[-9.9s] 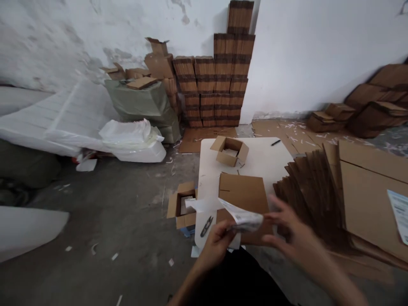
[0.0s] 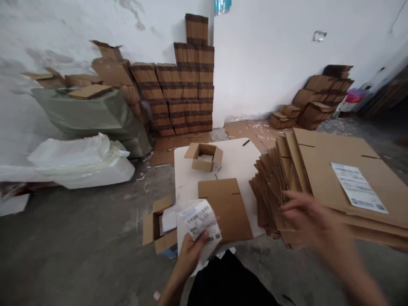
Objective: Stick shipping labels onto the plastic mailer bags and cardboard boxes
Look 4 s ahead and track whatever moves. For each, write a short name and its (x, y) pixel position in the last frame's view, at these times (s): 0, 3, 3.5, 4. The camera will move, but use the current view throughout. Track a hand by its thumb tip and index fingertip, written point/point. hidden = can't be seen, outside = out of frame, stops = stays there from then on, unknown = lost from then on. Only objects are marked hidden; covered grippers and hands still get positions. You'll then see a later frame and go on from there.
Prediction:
strip of white shipping labels: (198, 225) (197, 248) (194, 245) (206, 229)
flattened cardboard box: (224, 208) (224, 208) (232, 188) (337, 176)
white shipping label: hidden (221, 225) (236, 217) (351, 187)
left hand: (210, 233)/(209, 221) (200, 239)/(200, 238) (192, 231)/(193, 229) (217, 245)/(218, 233)

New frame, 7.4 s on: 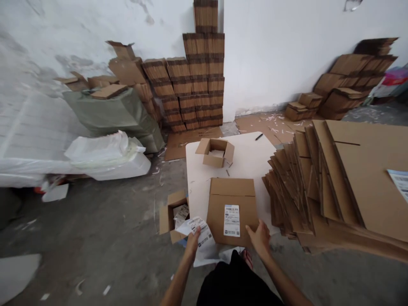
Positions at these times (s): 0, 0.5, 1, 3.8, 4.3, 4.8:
strip of white shipping labels: hidden (204, 239) (209, 223) hidden (198, 228) (214, 220)
flattened cardboard box: (232, 211) (271, 195) (369, 154) (369, 154) (369, 154) hidden
flattened cardboard box: hidden hidden (232, 205) (232, 205) (239, 193) (343, 151)
white shipping label: (232, 220) (274, 209) outside hidden hidden hidden
white shipping label: hidden hidden hidden (232, 217) (243, 223) hidden

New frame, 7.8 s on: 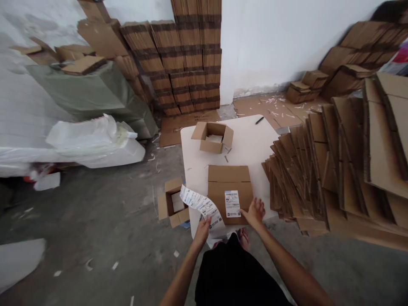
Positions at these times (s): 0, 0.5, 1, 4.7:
strip of white shipping labels: (205, 209) (200, 214) (225, 208) (209, 209)
flattened cardboard box: (230, 194) (273, 178) (393, 136) hidden
white shipping label: (233, 204) (271, 193) outside hidden
left hand: (211, 215)/(211, 214) (200, 210)/(201, 209) (227, 240)/(233, 235) (212, 235)/(214, 230)

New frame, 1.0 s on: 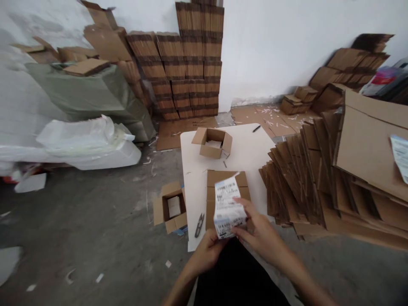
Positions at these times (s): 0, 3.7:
strip of white shipping labels: (228, 208) (213, 210)
left hand: (231, 240)/(236, 236) (215, 235)/(217, 231)

